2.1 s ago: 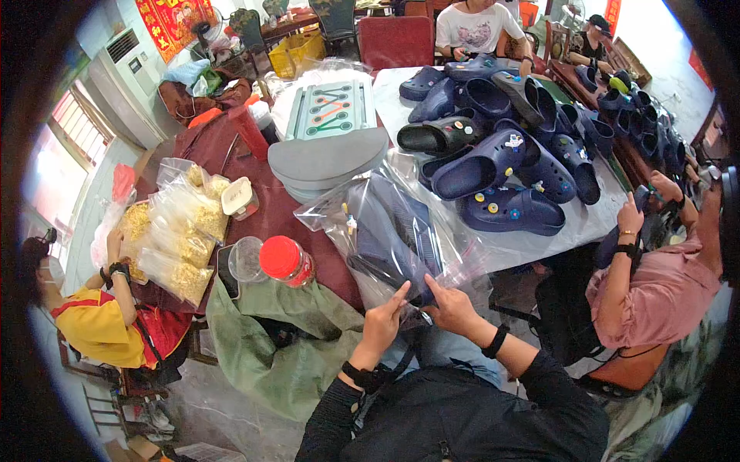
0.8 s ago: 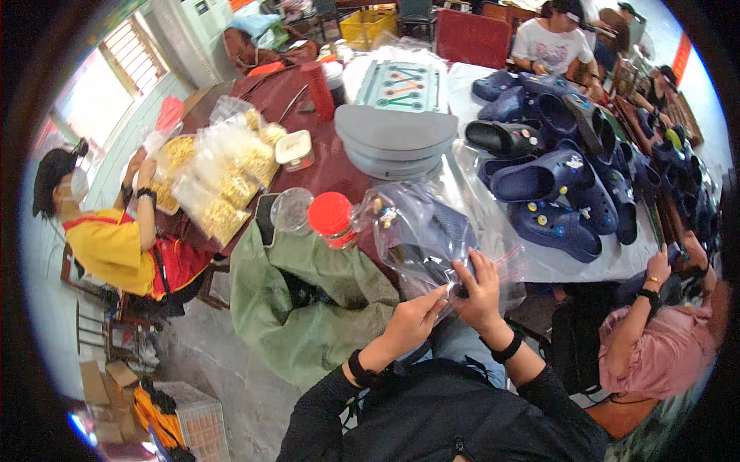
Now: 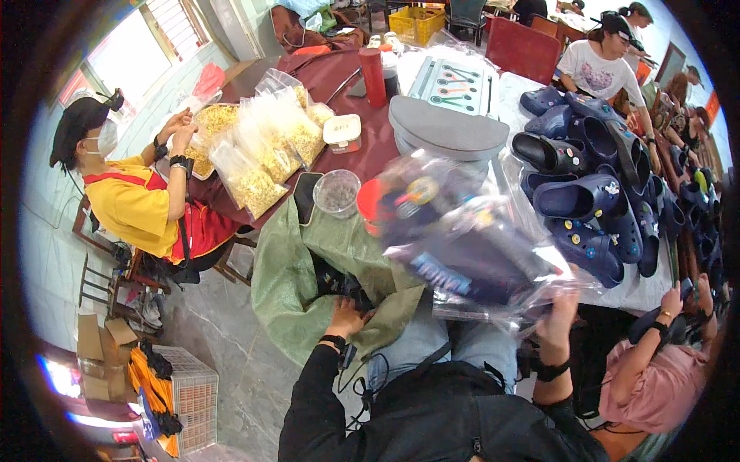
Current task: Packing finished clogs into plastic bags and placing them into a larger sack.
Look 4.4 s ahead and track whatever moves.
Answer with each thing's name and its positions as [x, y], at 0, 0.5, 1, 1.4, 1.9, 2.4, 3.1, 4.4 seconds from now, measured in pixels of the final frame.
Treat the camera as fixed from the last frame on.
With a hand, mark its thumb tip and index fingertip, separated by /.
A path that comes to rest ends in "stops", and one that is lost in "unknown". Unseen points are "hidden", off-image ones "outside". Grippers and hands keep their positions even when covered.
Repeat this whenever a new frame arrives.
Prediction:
clear bag with a pair of navy clogs: [468, 243] [363, 305] [342, 304] [323, 297] [335, 295] stops
large green woven sack: [330, 283] [317, 285] [328, 290] [325, 291] [332, 290] [340, 286] [372, 286] [372, 286]
navy clog with yellow and blue flower charms: [586, 249] [586, 249] [586, 249] [586, 249] [586, 249] [586, 249] [586, 249] [584, 281]
left hand: [371, 312]/[362, 305] [341, 343]/[320, 344] [316, 344]/[282, 323] [315, 351]/[278, 320] [315, 341]/[284, 313] [344, 323]/[328, 329] [465, 287]/[473, 272] [460, 288]/[468, 271]
right hand: [550, 285]/[556, 264] [405, 301]/[402, 289] [358, 316]/[348, 303] [350, 320]/[337, 292] [382, 339]/[385, 330] [407, 330]/[404, 321] [527, 261]/[534, 251] [579, 280]/[579, 286]

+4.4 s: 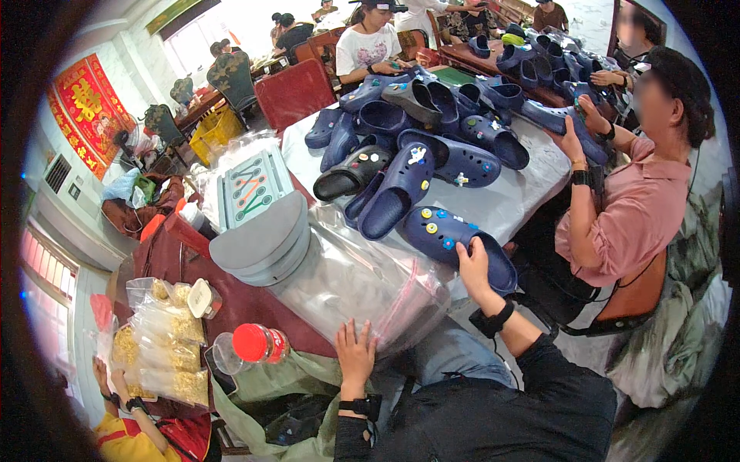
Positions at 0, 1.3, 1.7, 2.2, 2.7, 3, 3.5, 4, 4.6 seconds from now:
navy clog with yellow and blue flower charms: [458, 246] [441, 222] stops
navy clog with white charm: [398, 188] [398, 188] [395, 200] [362, 301] [357, 291] [379, 290] [421, 323] [431, 315] [438, 318]
clear plastic bag: [361, 283] [361, 283] [361, 283] [361, 283] [361, 283] [361, 283] [361, 283] [361, 283] [346, 285]
left hand: [374, 339]/[367, 323] [375, 340]/[367, 323] [377, 338]/[369, 322] [378, 345]/[377, 319] [371, 328]/[389, 319] [378, 324]/[369, 309] [376, 332]/[368, 311] [370, 328]/[364, 313] [347, 317]/[339, 293]
right hand: [458, 244]/[464, 247] [404, 199]/[433, 173] [416, 192]/[424, 176] [385, 291]/[380, 265] [403, 344]/[394, 328] [427, 337]/[424, 318] [482, 333]/[475, 309] [490, 326]/[484, 303] [505, 320]/[495, 299]

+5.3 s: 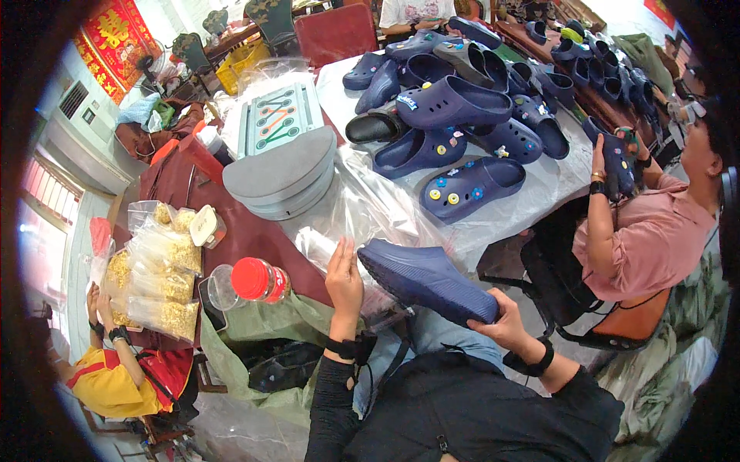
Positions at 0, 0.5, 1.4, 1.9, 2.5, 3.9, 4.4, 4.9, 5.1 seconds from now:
navy clog with white charm: [428, 282] [404, 265] [398, 256] [397, 257] [401, 247] [406, 253] [414, 267] [419, 257] [414, 260]
clear plastic bag: [364, 231] [366, 233] [362, 237] [361, 237] [364, 237] [365, 240] [375, 241] [371, 211] [365, 220]
left hand: [354, 258]/[351, 240] [354, 263]/[356, 242] [363, 277]/[357, 255] [358, 274]/[357, 275] [370, 285]/[366, 270] [385, 294]/[386, 283] [412, 306]/[413, 296] [395, 283]/[392, 275] [390, 287]/[383, 284]
right hand: [466, 324]/[473, 303] [427, 317]/[435, 299] [420, 304]/[431, 291] [421, 300]/[434, 289] [422, 291]/[438, 283] [432, 289]/[447, 280] [446, 302]/[459, 289] [446, 311]/[463, 299] [436, 313]/[451, 298]

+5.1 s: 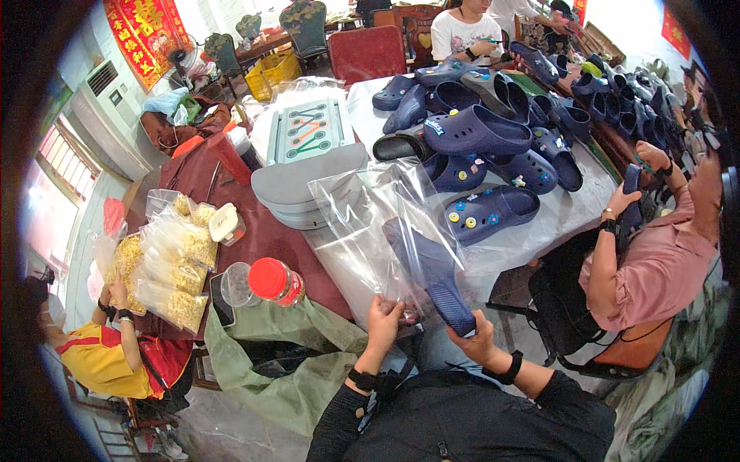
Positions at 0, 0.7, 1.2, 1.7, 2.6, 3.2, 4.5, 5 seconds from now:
navy clog with white charm: [431, 275] [399, 244] [398, 227] stops
clear plastic bag: [387, 234] [383, 251] [382, 249] [382, 250] [384, 252] [378, 238] stops
navy clog with lettering and yellow charm: [478, 133] [478, 133] [478, 133] [478, 133] [472, 150] [464, 316] [480, 287] [469, 319]
left hand: [403, 302]/[396, 299] [404, 313]/[405, 313] [395, 309]/[408, 326] [396, 308]/[394, 321] [380, 312]/[374, 312] [379, 297]/[374, 289] [394, 284]/[383, 261] [392, 293]/[376, 270]
right hand: [446, 329]/[461, 316] [407, 294]/[421, 281] [411, 273]/[423, 265] [421, 285]/[428, 256] [513, 173]/[512, 166] [522, 289]/[516, 290] [539, 307]/[545, 297] [531, 307]/[531, 302]

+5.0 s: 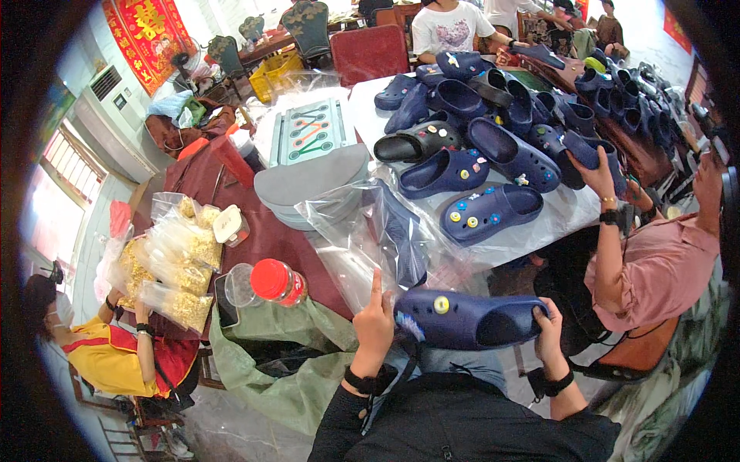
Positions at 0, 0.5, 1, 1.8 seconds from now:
navy clog with lettering and yellow charm: [471, 320] [455, 295] [435, 281] [409, 272]
left hand: [393, 293]/[377, 270] [411, 296]/[396, 271] [413, 295]/[403, 271] [417, 300]/[411, 275]
right hand: [534, 308]/[534, 303] [507, 320]/[516, 309] [479, 307]/[490, 295] [451, 305]/[460, 292]

